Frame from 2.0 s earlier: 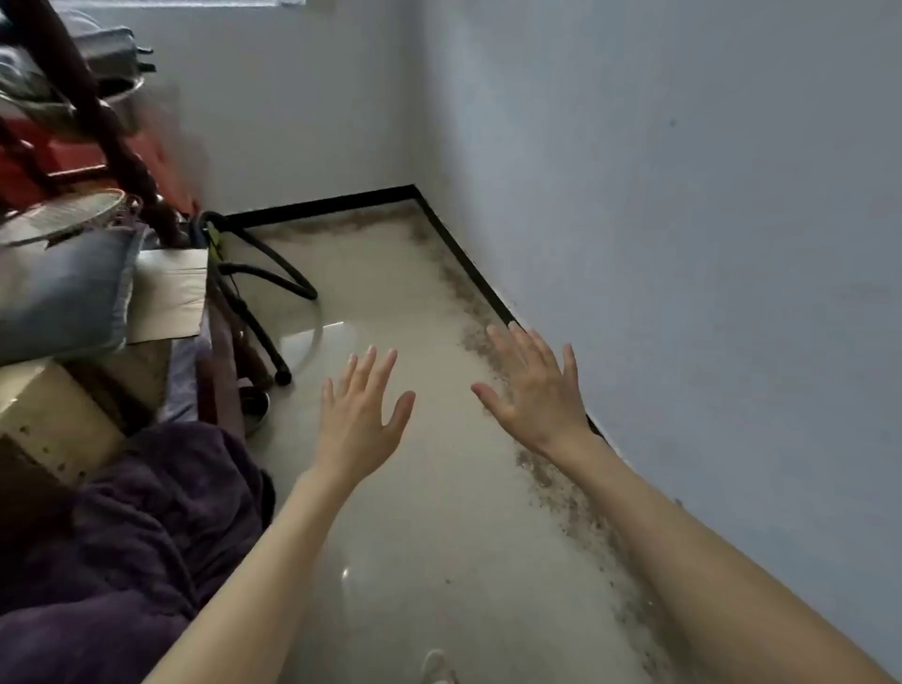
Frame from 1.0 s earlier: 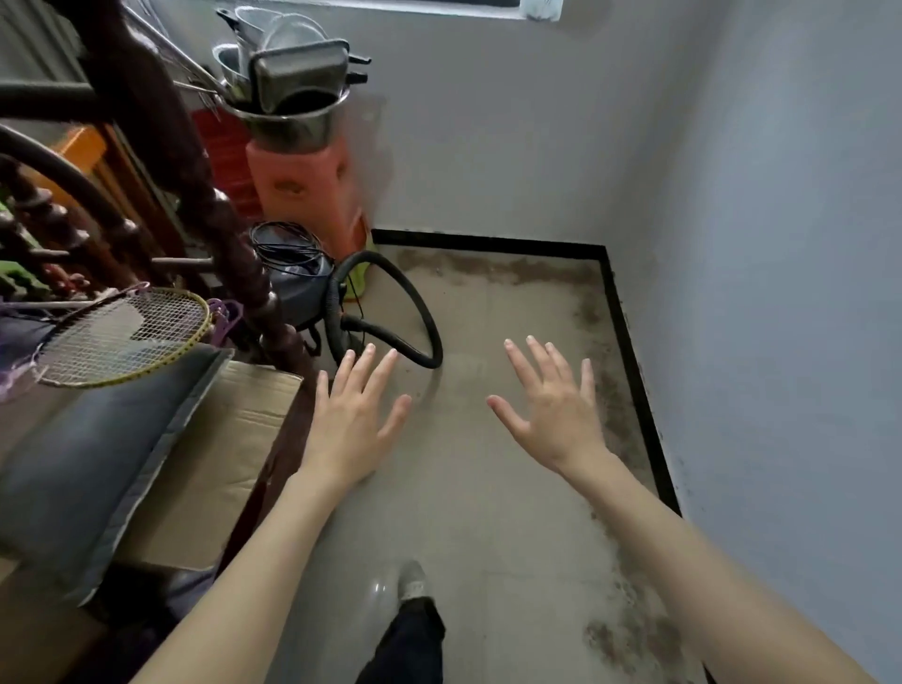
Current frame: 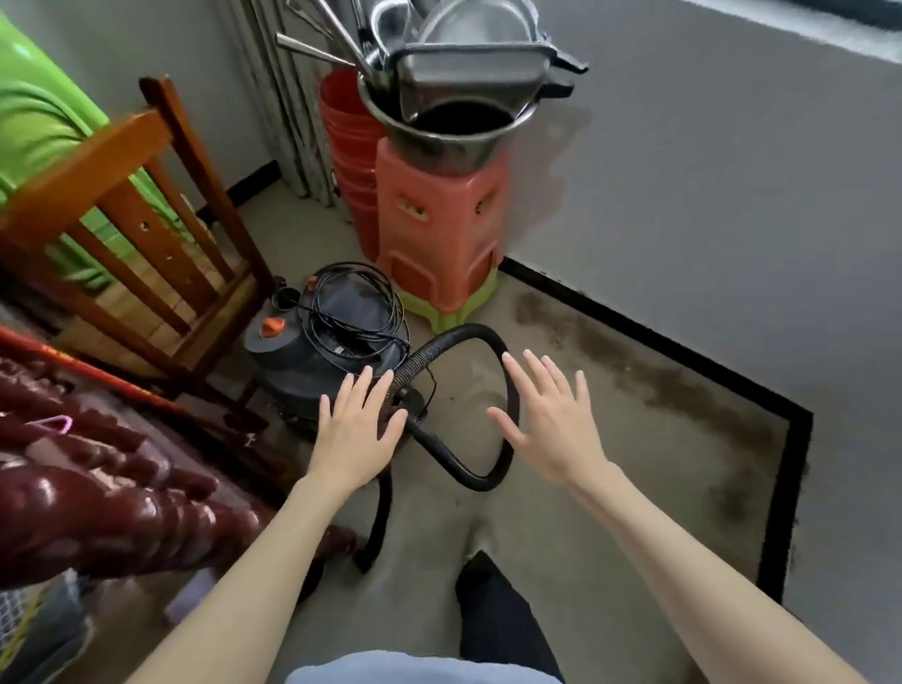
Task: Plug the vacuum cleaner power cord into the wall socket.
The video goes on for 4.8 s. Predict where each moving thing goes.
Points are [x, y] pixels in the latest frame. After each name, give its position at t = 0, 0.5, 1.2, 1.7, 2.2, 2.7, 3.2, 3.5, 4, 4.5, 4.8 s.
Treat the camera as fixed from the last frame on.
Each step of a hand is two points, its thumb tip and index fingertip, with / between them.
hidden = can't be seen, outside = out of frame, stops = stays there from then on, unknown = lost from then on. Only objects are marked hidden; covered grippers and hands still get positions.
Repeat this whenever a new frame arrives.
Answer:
gray canister vacuum with orange knobs: [321, 346] [321, 346] [320, 338] [348, 361] [396, 388] [432, 419] [426, 462] [418, 487] [416, 535] [414, 564] [413, 566]
left hand: [399, 408]/[386, 366] [365, 360]/[345, 339] [363, 334]/[331, 312] [386, 363]/[357, 338] [431, 405]/[409, 371] [457, 456]/[451, 407] [437, 511]/[445, 456] [424, 544]/[435, 487] [417, 607]/[435, 546] [405, 637]/[429, 579] [404, 638]/[425, 581]
right hand: [490, 403]/[506, 348] [413, 345]/[411, 313] [375, 334]/[370, 323] [400, 362]/[395, 348] [444, 406]/[443, 388] [468, 465]/[475, 441] [444, 529]/[462, 497] [429, 566]/[452, 529] [418, 634]/[447, 592] [403, 679]/[436, 633] outside/[438, 645]

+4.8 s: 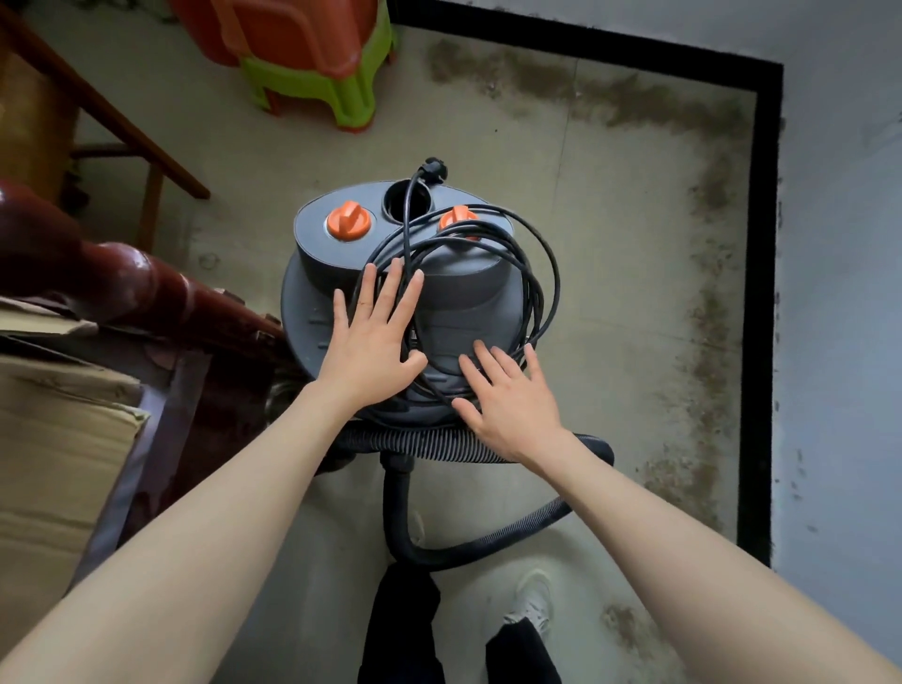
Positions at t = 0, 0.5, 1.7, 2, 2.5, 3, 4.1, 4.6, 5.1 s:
black power cord with plug: [462, 303] [461, 312] [533, 327] [621, 351] outside outside outside [733, 130] [574, 206]
left hand: [417, 348]/[415, 268] [419, 274]/[384, 240] [523, 326]/[551, 290] [635, 339]/[660, 299] outside outside outside [725, 83]/[728, 87] [560, 194]/[559, 195]
right hand: [453, 393]/[461, 349] [430, 325]/[423, 310] [572, 236]/[563, 274] [647, 255]/[699, 322] outside outside outside [881, 18]/[850, 44] [653, 159]/[642, 165]

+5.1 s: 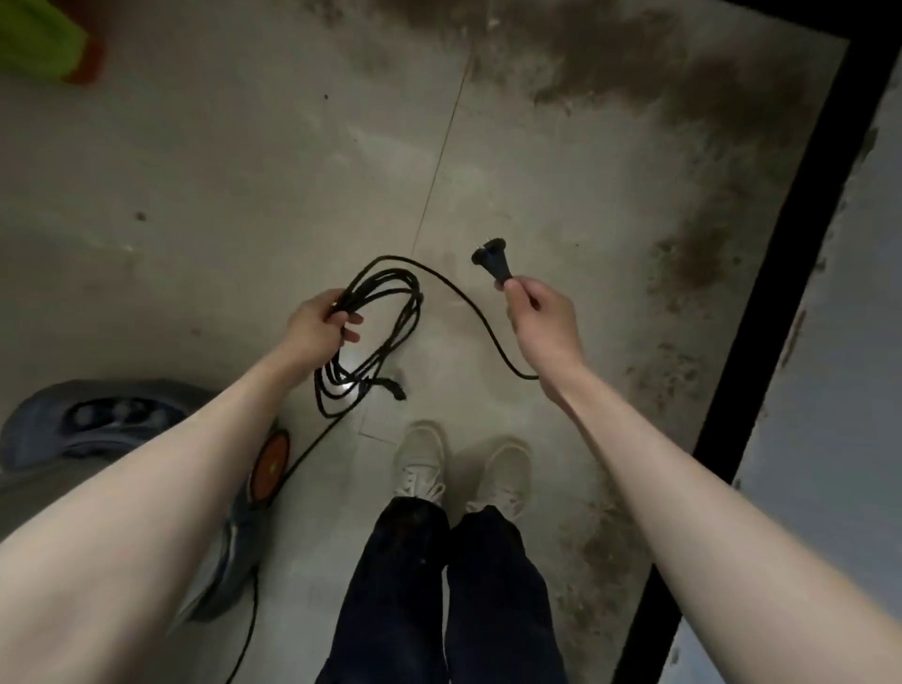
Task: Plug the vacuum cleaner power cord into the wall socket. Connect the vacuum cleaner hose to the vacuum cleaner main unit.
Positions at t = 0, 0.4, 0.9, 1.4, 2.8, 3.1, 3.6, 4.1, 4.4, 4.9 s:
black power cord with plug: [374, 331] [361, 313] [446, 310] [486, 322] [601, 214] [605, 215] [602, 210] [450, 336] stops
left hand: [336, 315]/[352, 302] [330, 282]/[328, 256] outside outside outside outside outside outside unknown
right hand: [513, 283]/[493, 288] [480, 270]/[469, 266] outside outside outside outside outside outside unknown

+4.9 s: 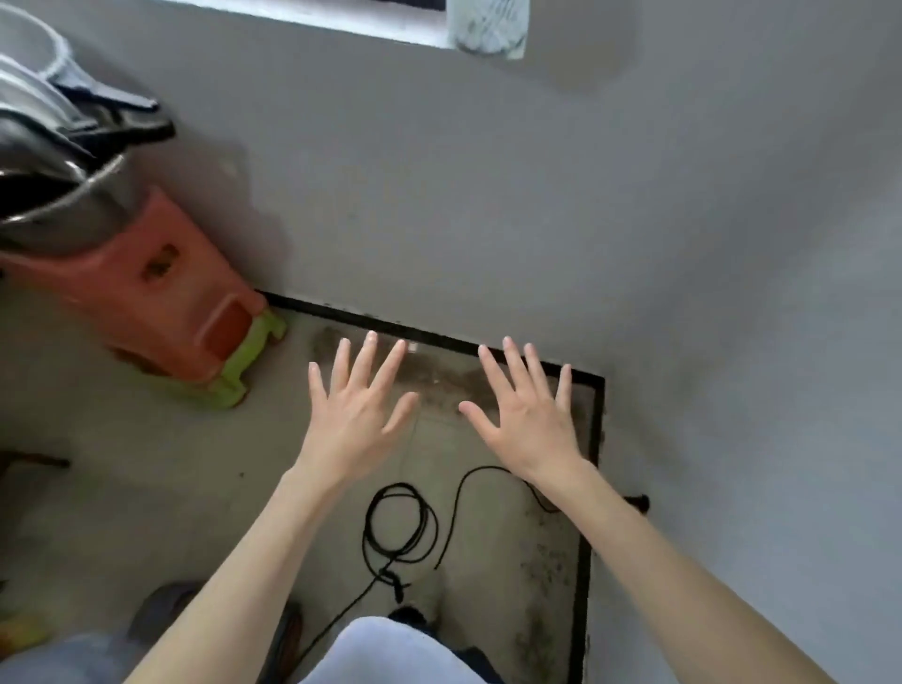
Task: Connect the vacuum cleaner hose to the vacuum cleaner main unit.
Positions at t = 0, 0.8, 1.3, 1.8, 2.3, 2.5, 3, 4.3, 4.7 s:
black ribbed vacuum hose with brush nozzle: hidden outside outside outside outside outside outside [283, 534] [268, 483]
left hand: [411, 391]/[397, 335] outside outside outside outside outside outside outside outside
right hand: [463, 398]/[483, 339] outside outside outside outside outside outside outside [63, 639]/[74, 622]

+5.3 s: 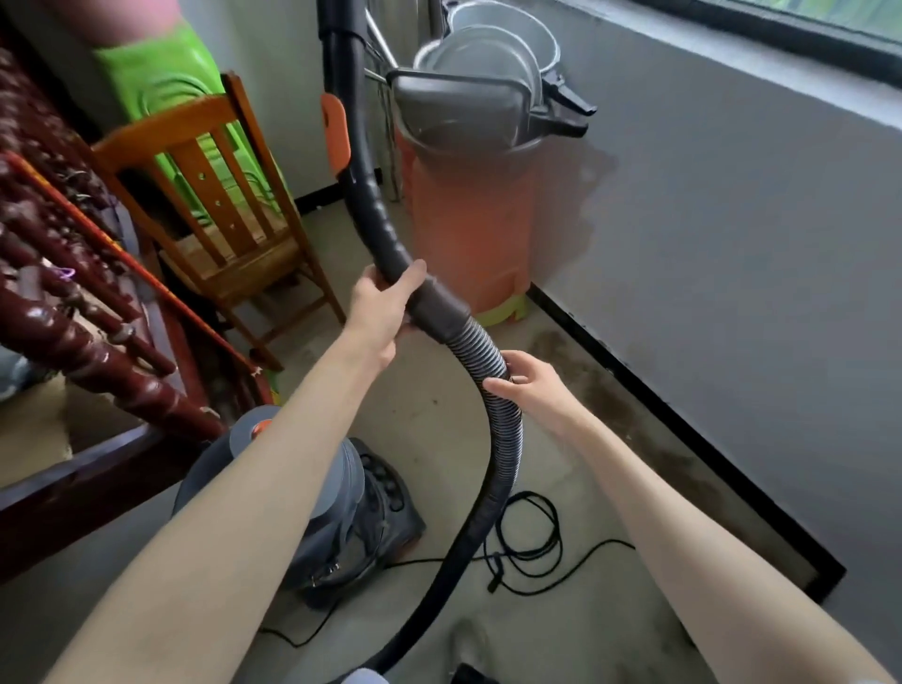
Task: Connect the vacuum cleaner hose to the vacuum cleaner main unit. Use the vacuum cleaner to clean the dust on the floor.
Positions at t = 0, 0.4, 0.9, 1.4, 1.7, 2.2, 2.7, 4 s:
black ribbed vacuum hose with brush nozzle: [486, 367] [468, 395] [426, 418] [437, 460] [449, 501] [454, 520] [503, 487] [566, 421]
left hand: [422, 265]/[407, 264] [427, 319]/[396, 318] [365, 353]/[358, 344] [252, 434]/[257, 427] [300, 494]/[301, 478] [294, 491]/[307, 478] [354, 421]/[360, 411] [555, 288]/[549, 296]
right hand: [482, 384]/[483, 361] [425, 261]/[421, 265] [340, 264]/[356, 277] [301, 355]/[313, 362] [307, 393]/[313, 396] [319, 403]/[325, 408] [391, 366]/[397, 368] [542, 323]/[550, 321]

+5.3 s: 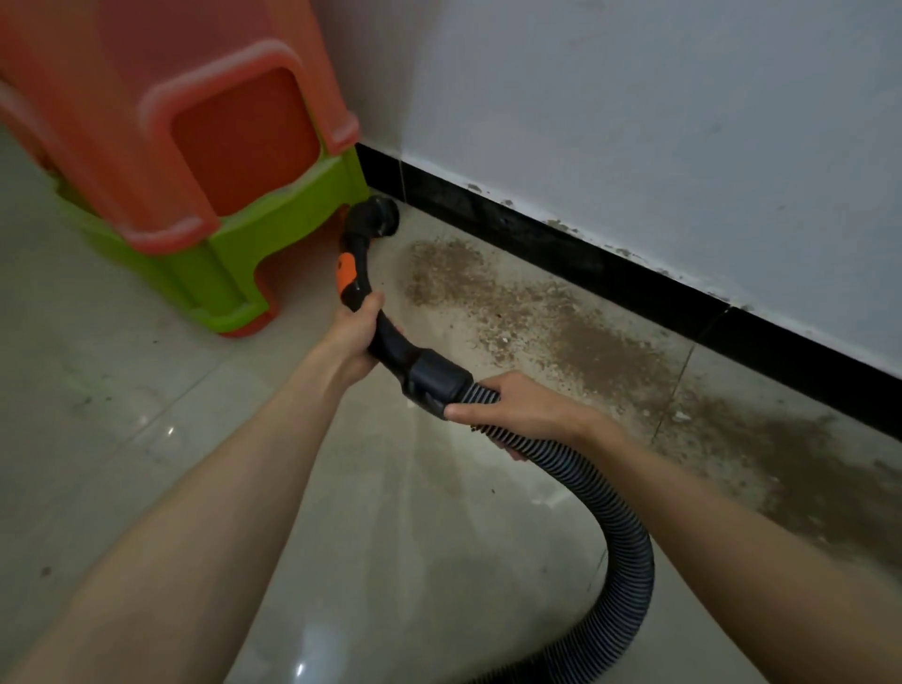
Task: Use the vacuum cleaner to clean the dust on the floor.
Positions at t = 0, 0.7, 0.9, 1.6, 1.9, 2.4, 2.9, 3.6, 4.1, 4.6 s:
black ribbed vacuum hose with brush nozzle: [543, 451] [476, 404] [492, 374] [509, 386] [524, 401] [579, 428] [556, 414] [484, 407] [540, 447] [570, 400]
left hand: [383, 296]/[374, 304] [377, 325]/[371, 338] [401, 301]/[395, 316] [410, 253]/[397, 265] [431, 261]/[423, 273] [482, 281]/[474, 290] [453, 255]/[445, 264] [395, 257]/[388, 265] [450, 280]/[446, 289] [513, 302]/[507, 312]
right hand: [442, 412]/[466, 421] [435, 410]/[463, 400] [450, 376]/[475, 370] [436, 322]/[463, 326] [450, 331]/[478, 335] [501, 355]/[531, 364] [474, 339]/[506, 345] [406, 329]/[440, 346] [461, 359]/[493, 375] [526, 386]/[564, 409]

